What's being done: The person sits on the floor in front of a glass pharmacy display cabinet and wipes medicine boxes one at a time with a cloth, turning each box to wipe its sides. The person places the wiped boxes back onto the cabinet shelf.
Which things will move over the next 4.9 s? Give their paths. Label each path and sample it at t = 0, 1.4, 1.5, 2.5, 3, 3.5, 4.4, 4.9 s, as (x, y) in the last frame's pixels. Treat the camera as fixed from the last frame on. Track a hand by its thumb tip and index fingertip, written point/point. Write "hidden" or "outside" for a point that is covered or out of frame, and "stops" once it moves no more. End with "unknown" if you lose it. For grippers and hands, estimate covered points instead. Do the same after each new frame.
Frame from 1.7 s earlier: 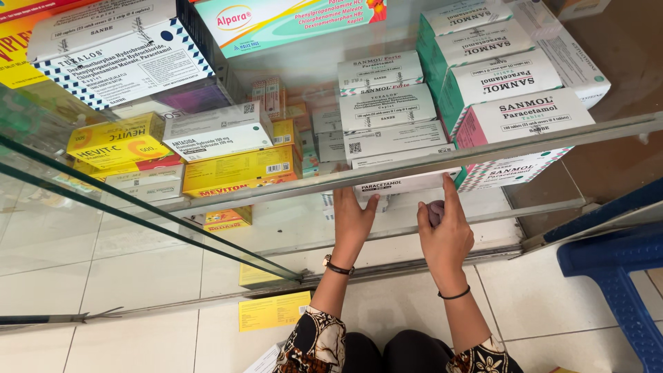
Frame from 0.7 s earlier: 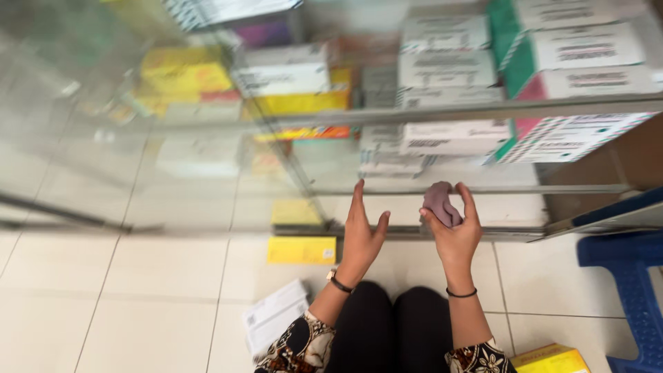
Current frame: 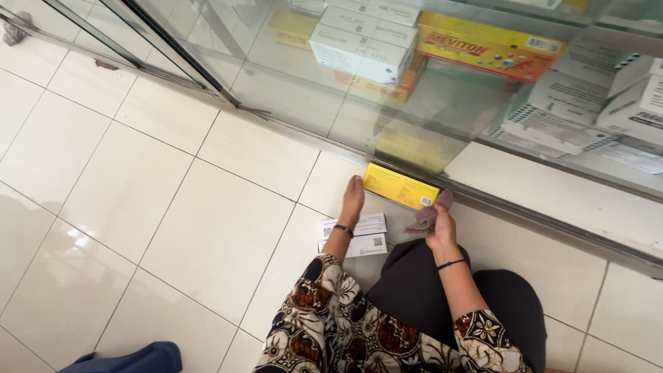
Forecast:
yellow and green Vitalong C box: (400, 188) (523, 299) (518, 296) (518, 291) (515, 287) (492, 273) (489, 254) (492, 241)
purple-grey cloth: (429, 214) outside outside (464, 301) (493, 283) (562, 306) (584, 301) (462, 302)
left hand: (363, 152)/(358, 153) (463, 275)/(468, 273) (464, 280)/(462, 261) (460, 289)/(454, 257) (453, 279)/(454, 255) (443, 269)/(450, 248) (430, 254)/(465, 252) (419, 242)/(458, 251)
right hand: (433, 185)/(423, 185) (600, 370)/(633, 348) (600, 367)/(629, 344) (472, 331)/(487, 299) (485, 306)/(513, 275) (579, 320)/(585, 291) (583, 312)/(625, 291) (465, 313)/(453, 293)

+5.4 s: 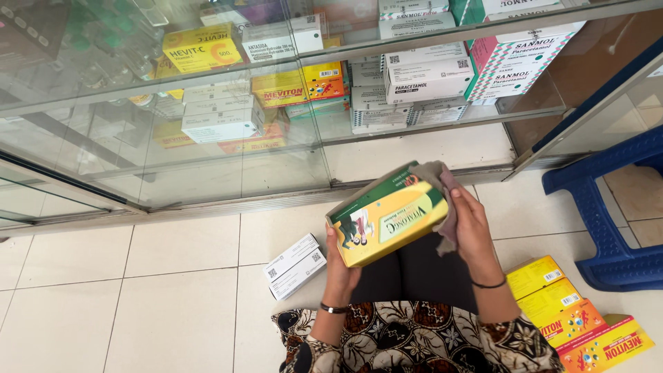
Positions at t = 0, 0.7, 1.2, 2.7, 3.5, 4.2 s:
yellow and green Vitalong C box: (387, 216) (394, 232) (390, 212) (380, 225) (389, 238) (390, 238)
purple-grey cloth: (443, 202) (440, 203) (451, 222) (411, 231) (399, 197) (392, 198)
left hand: (330, 228)/(343, 213) (334, 208)/(345, 194) (371, 220)/(351, 200) (359, 217)/(356, 194) (385, 229)/(354, 201) (387, 231)/(356, 202)
right hand: (455, 189)/(442, 174) (445, 211)/(439, 191) (447, 234)/(458, 217) (418, 243)/(413, 212) (405, 205)/(402, 183) (402, 202)/(394, 181)

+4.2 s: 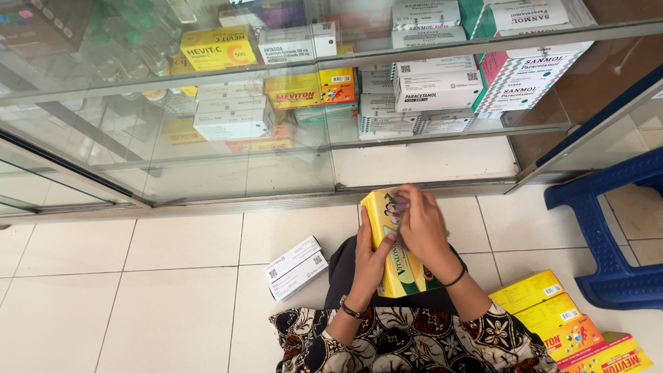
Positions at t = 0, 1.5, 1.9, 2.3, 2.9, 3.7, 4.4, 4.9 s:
yellow and green Vitalong C box: (394, 245) (409, 268) (402, 277) (398, 273) (394, 240) (388, 232) (387, 221) (399, 236)
purple-grey cloth: (399, 205) (453, 228) (473, 254) (466, 255) (431, 221) (416, 174) (429, 234) (433, 178)
left hand: (392, 237)/(362, 207) (394, 248)/(402, 226) (384, 255)/(398, 241) (379, 252)/(395, 242) (371, 219)/(396, 215) (364, 225)/(377, 218) (363, 211)/(374, 204) (375, 224)/(390, 223)
right hand: (408, 209)/(401, 188) (470, 228)/(445, 208) (443, 215)/(411, 210) (424, 217)/(408, 206) (448, 201)/(441, 195) (421, 181)/(415, 164) (435, 243)/(429, 223) (446, 217)/(429, 177)

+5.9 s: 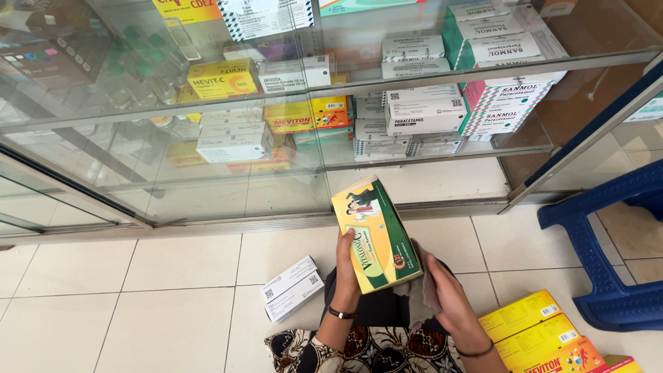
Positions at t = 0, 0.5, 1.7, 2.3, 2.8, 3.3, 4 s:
yellow and green Vitalong C box: (376, 235) (397, 257) (401, 269) (396, 256) (406, 250) (394, 233) (408, 244)
purple-grey cloth: (426, 282) (418, 212) (450, 270) (456, 241) (465, 206) (402, 303) (453, 277)
left hand: (350, 230)/(359, 218) (373, 243)/(387, 242) (354, 241)/(383, 239) (338, 257)/(350, 235) (343, 260)/(366, 251) (340, 254)/(363, 244) (353, 265)/(363, 252)
right hand: (431, 254)/(409, 248) (443, 251)/(416, 212) (450, 221)/(431, 225) (444, 276)/(455, 230) (488, 235)/(457, 208) (426, 276)/(403, 259) (442, 239)/(422, 225)

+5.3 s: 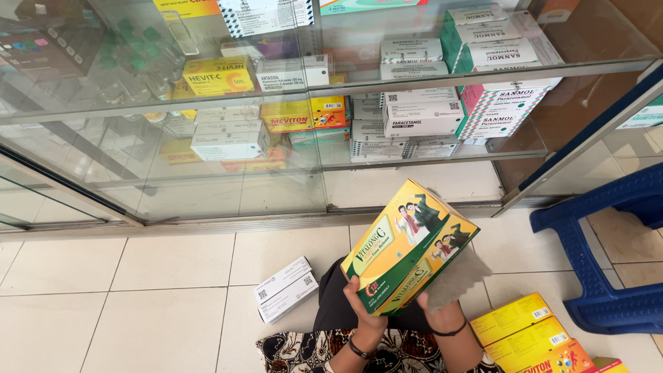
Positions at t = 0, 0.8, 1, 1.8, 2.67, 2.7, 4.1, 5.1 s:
yellow and green Vitalong C box: (407, 249) (372, 232) (377, 236) (390, 278) (405, 320) (404, 319) (405, 281) (420, 312)
purple-grey cloth: (456, 278) (409, 297) (429, 294) (461, 264) (421, 275) (419, 273) (469, 317) (471, 278)
left hand: (356, 274)/(372, 261) (326, 265)/(340, 248) (335, 268)/(333, 245) (325, 274)/(336, 254) (348, 275)/(365, 249) (349, 276)/(364, 250) (344, 264)/(346, 243) (381, 298)/(375, 251)
right hand: (448, 244)/(427, 229) (433, 276)/(399, 261) (453, 277)/(428, 254) (473, 266)/(454, 258) (407, 272)/(386, 287) (409, 272)/(386, 287) (478, 263)/(454, 257) (460, 310)/(458, 265)

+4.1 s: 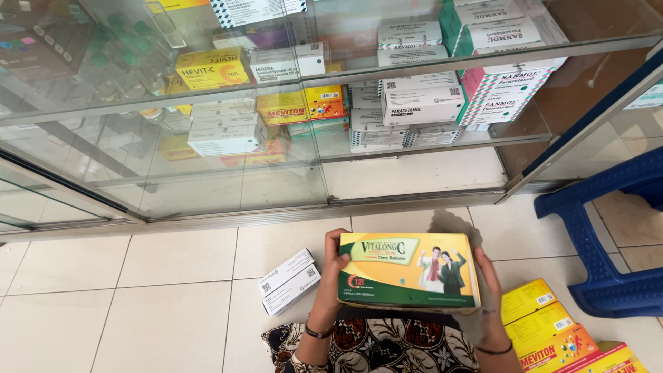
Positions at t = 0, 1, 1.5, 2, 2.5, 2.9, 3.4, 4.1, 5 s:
yellow and green Vitalong C box: (407, 271) (423, 302) (415, 278) (437, 249) (427, 253) (438, 265) (419, 254) (429, 247) (428, 244)
purple-grey cloth: (472, 306) (473, 267) (443, 279) (467, 260) (463, 238) (440, 241) (462, 236) (434, 248) (422, 239)
left hand: (345, 256)/(347, 235) (383, 290)/(376, 243) (367, 266)/(361, 230) (409, 312)/(398, 246) (407, 288)/(391, 258) (416, 298)/(401, 268) (396, 290)/(379, 261) (404, 281)/(386, 256) (393, 276)/(387, 254)
right hand: (481, 252)/(456, 246) (463, 299)/(461, 255) (403, 330)/(401, 278) (428, 289)/(420, 255) (461, 260)/(457, 230) (405, 260)/(399, 225) (459, 262)/(449, 233) (411, 277)/(394, 244) (392, 267)/(378, 227)

